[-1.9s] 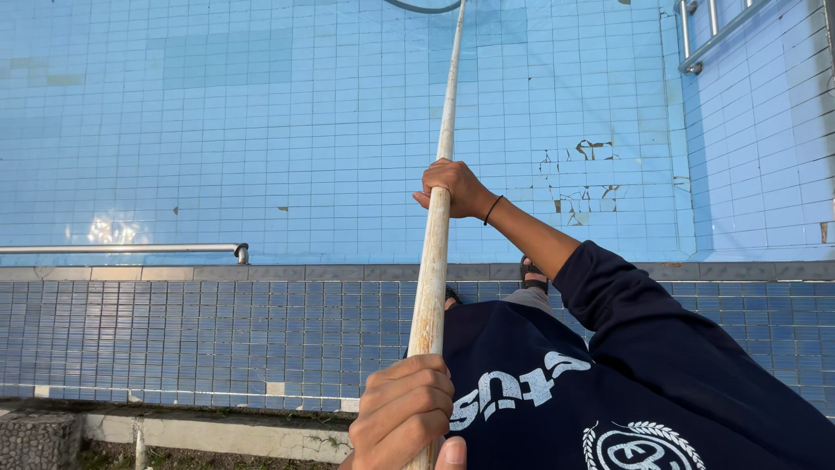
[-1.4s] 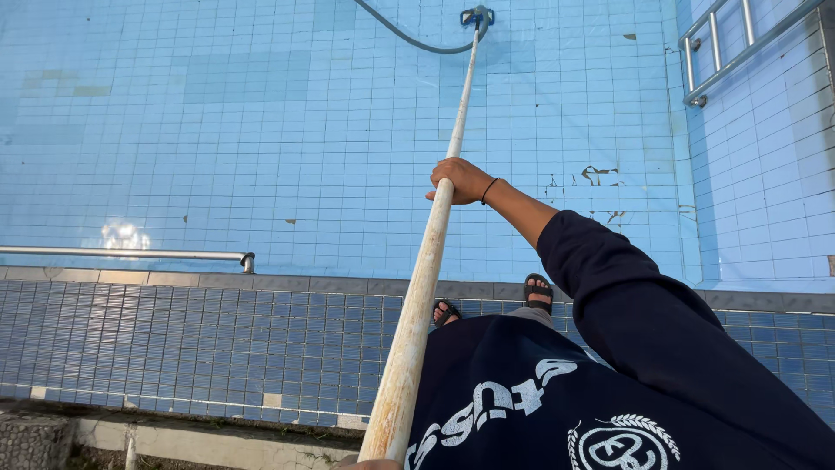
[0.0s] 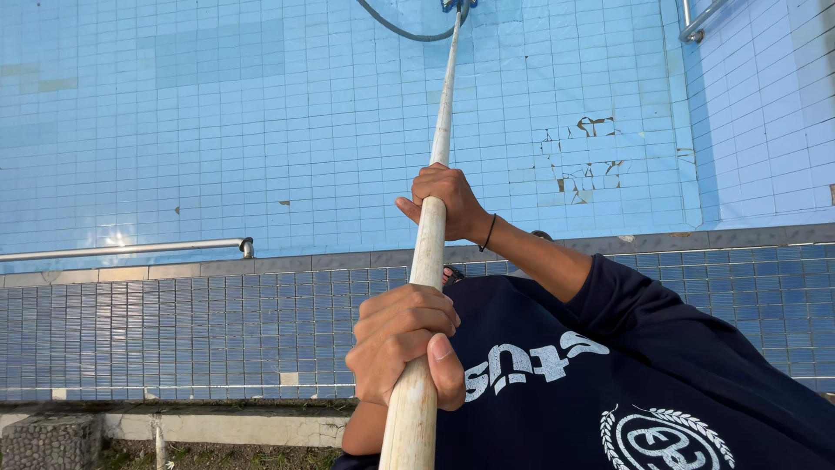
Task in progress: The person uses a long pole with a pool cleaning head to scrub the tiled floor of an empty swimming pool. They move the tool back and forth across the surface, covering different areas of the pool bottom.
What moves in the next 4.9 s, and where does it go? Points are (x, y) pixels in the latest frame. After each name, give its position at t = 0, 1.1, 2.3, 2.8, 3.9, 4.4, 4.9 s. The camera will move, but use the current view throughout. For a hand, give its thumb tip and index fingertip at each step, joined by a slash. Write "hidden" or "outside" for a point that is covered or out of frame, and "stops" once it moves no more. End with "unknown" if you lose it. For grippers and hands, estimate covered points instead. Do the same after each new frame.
long white pole with blue pool vacuum head and hose: (432, 228) (457, 228) (442, 215) (448, 222) (455, 224) (455, 234) (461, 252)
left hand: (444, 323)/(439, 337) (503, 339)/(474, 345) (465, 250)/(449, 259) (475, 283)/(458, 295) (487, 265)/(463, 269) (479, 267)/(465, 280) (489, 303)/(473, 317)
right hand: (396, 204)/(432, 214) (429, 197)/(453, 198) (415, 219)/(439, 215) (423, 213)/(445, 211) (425, 219)/(450, 220) (425, 239)/(450, 236) (438, 235)/(458, 232)

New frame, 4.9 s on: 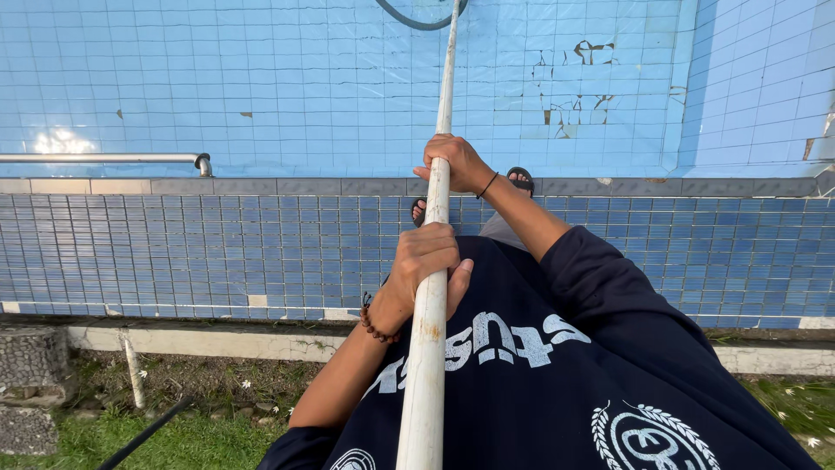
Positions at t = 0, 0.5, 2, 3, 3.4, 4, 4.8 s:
long white pole with blue pool vacuum head and hose: (438, 196) (439, 206) (439, 215) (388, 228) (425, 248) (439, 218) (454, 230)
left hand: (466, 261)/(448, 276) (474, 307)/(449, 322) (501, 385)/(456, 403) unknown
right hand: (414, 172)/(437, 169) (415, 173)/(438, 171) (408, 172)/(437, 176) (374, 200)/(414, 206) (379, 227)/(419, 237) (404, 253)/(423, 242) (420, 198)/(443, 196)

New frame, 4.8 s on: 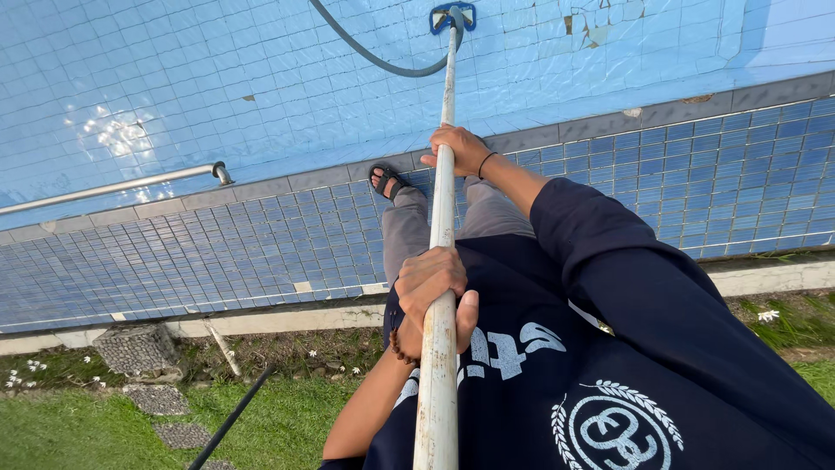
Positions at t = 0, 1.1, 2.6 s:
long white pole with blue pool vacuum head and hose: (444, 202) (382, 222) (340, 247)
left hand: (471, 288)/(458, 292) (356, 296)/(349, 309) (297, 334)/(286, 346)
right hand: (414, 162)/(439, 154) (378, 173)/(402, 171) (349, 199)/(372, 196)

